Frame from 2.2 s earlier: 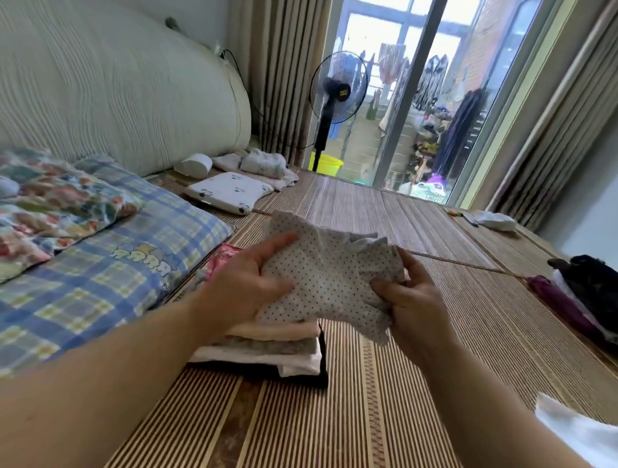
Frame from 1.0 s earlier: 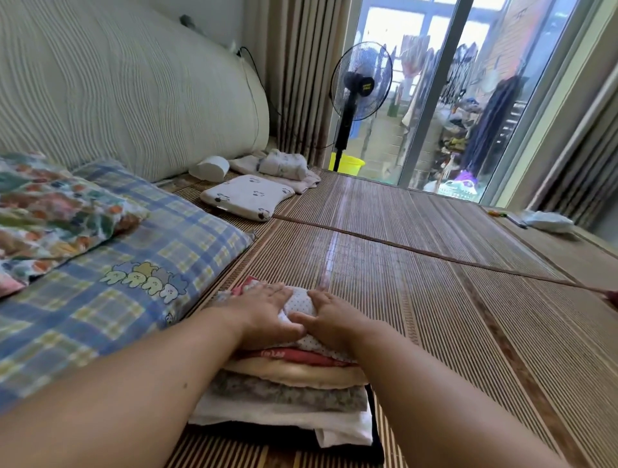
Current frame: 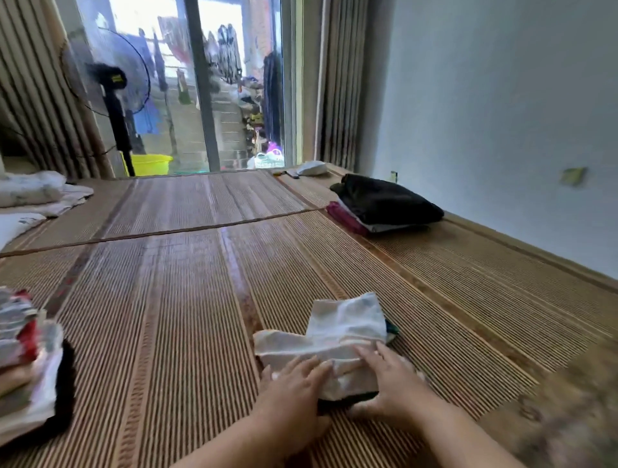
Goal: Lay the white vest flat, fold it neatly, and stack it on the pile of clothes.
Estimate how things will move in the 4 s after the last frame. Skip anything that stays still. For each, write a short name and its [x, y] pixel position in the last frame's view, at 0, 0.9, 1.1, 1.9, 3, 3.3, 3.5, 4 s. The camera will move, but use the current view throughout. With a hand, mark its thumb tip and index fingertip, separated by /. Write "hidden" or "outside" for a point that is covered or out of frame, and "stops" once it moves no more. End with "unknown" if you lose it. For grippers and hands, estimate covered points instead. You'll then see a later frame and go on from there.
white vest with green trim: [328, 345] [205, 424] outside [164, 378] [133, 309] [114, 325] [121, 339] [180, 355]
left hand: [326, 408]/[329, 357] [148, 373]/[144, 346] [175, 384]/[187, 336] [54, 215]/[40, 248] outside outside outside outside
right hand: [347, 403]/[353, 341] [247, 256]/[268, 274] [199, 292]/[231, 304] [265, 319]/[261, 323] outside/[215, 10] outside/[223, 41] [221, 0]/[238, 37] [300, 32]/[322, 53]

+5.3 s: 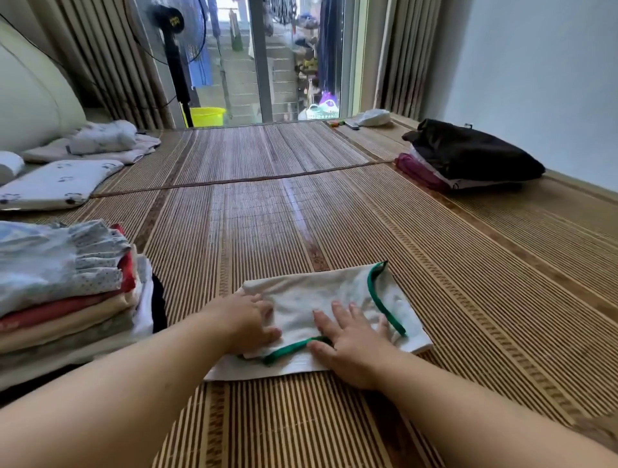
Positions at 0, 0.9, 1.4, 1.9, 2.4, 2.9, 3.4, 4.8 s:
white vest with green trim: [314, 318] [345, 355] [347, 358] [349, 366] [344, 386] [332, 339] [326, 348] [60, 273]
left hand: [284, 329]/[272, 310] [328, 441]/[352, 417] [301, 466]/[313, 436] outside/[316, 389] [282, 454]/outside [291, 307]/[277, 330] [274, 350]/[290, 299] [57, 277]/[50, 232]
right hand: [309, 338]/[310, 304] [368, 427]/[355, 421] [384, 416]/[355, 403] outside/[384, 398] [423, 414]/[440, 440] [356, 309]/[381, 307] [361, 332]/[363, 280] [43, 279]/[55, 226]

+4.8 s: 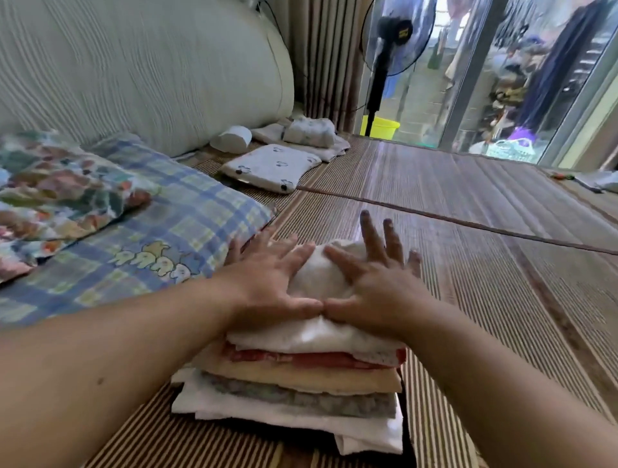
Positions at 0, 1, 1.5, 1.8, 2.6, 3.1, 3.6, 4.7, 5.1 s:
white vest with green trim: [319, 297] [312, 280] [313, 307] [311, 302] hidden hidden hidden hidden hidden
stack of folded clothes: [299, 378] [295, 326] [299, 359] [298, 354] hidden hidden hidden hidden hidden
left hand: [322, 305]/[313, 240] [291, 282]/[239, 251] [278, 281]/[272, 325] [281, 266]/[274, 307] unknown
right hand: [315, 306]/[325, 237] [331, 251]/[350, 243] [334, 295]/[333, 315] [341, 291]/[334, 312] unknown

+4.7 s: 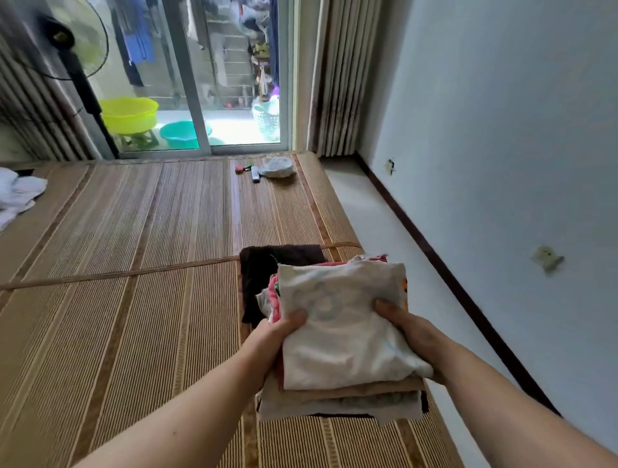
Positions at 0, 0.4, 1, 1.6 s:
white vest with green trim: [345, 325] [326, 323] [300, 334] [305, 333]
stack of folded clothes: [340, 371] [327, 352] [303, 361] [310, 363]
left hand: [310, 314]/[307, 315] [303, 318]/[296, 317] [285, 329]/[259, 333] [298, 342]/[289, 306]
right hand: [374, 301]/[364, 314] [342, 308]/[336, 317] [310, 320]/[332, 315] [310, 346]/[304, 301]

